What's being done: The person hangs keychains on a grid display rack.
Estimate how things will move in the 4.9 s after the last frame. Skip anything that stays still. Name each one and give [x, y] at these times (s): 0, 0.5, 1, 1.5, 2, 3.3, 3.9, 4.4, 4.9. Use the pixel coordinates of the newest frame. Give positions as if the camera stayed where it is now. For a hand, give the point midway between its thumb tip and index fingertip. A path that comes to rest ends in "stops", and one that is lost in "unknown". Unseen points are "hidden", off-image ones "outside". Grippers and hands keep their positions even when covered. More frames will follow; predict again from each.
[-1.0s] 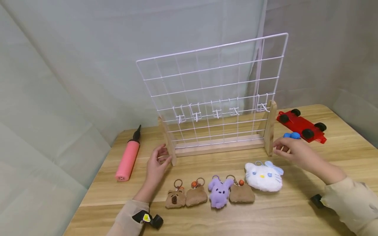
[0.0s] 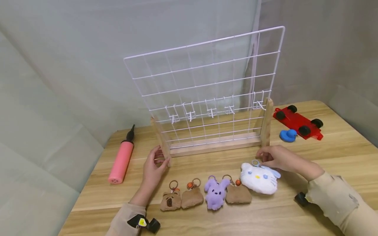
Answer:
right hand: [254, 163] [253, 165] [258, 166] [259, 165] [260, 166] [262, 167] [262, 164] [268, 160] [269, 157]

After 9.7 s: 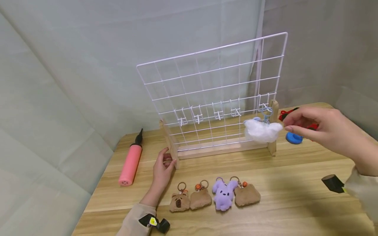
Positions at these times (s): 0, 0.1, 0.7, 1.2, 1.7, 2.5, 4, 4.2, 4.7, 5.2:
right hand: [281, 128] [279, 132] [256, 154] [241, 163] [232, 167] [230, 178] [231, 179] [230, 179] [232, 176] [235, 175]

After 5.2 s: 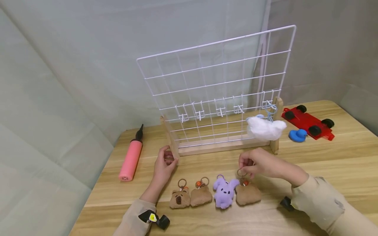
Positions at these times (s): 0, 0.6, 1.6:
brown capybara plush keychain: [248, 194] [245, 185] [242, 151]
right hand: [236, 172] [237, 168] [238, 133]

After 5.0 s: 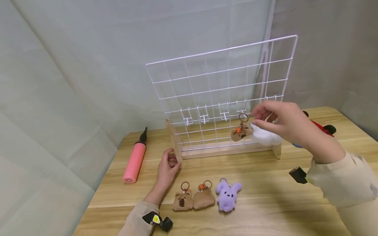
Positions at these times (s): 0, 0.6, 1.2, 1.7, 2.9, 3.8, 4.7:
right hand: [248, 121] [234, 147] [223, 165] [224, 175] [224, 183] [224, 188] [225, 188]

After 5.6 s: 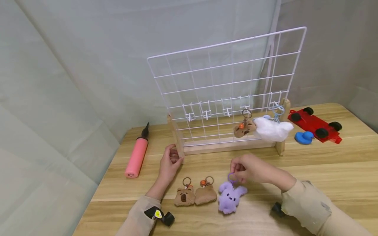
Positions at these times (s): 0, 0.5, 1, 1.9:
purple dog plush keychain: [230, 198] [230, 196] [233, 191] [234, 165]
right hand: [228, 177] [228, 175] [229, 171] [230, 150]

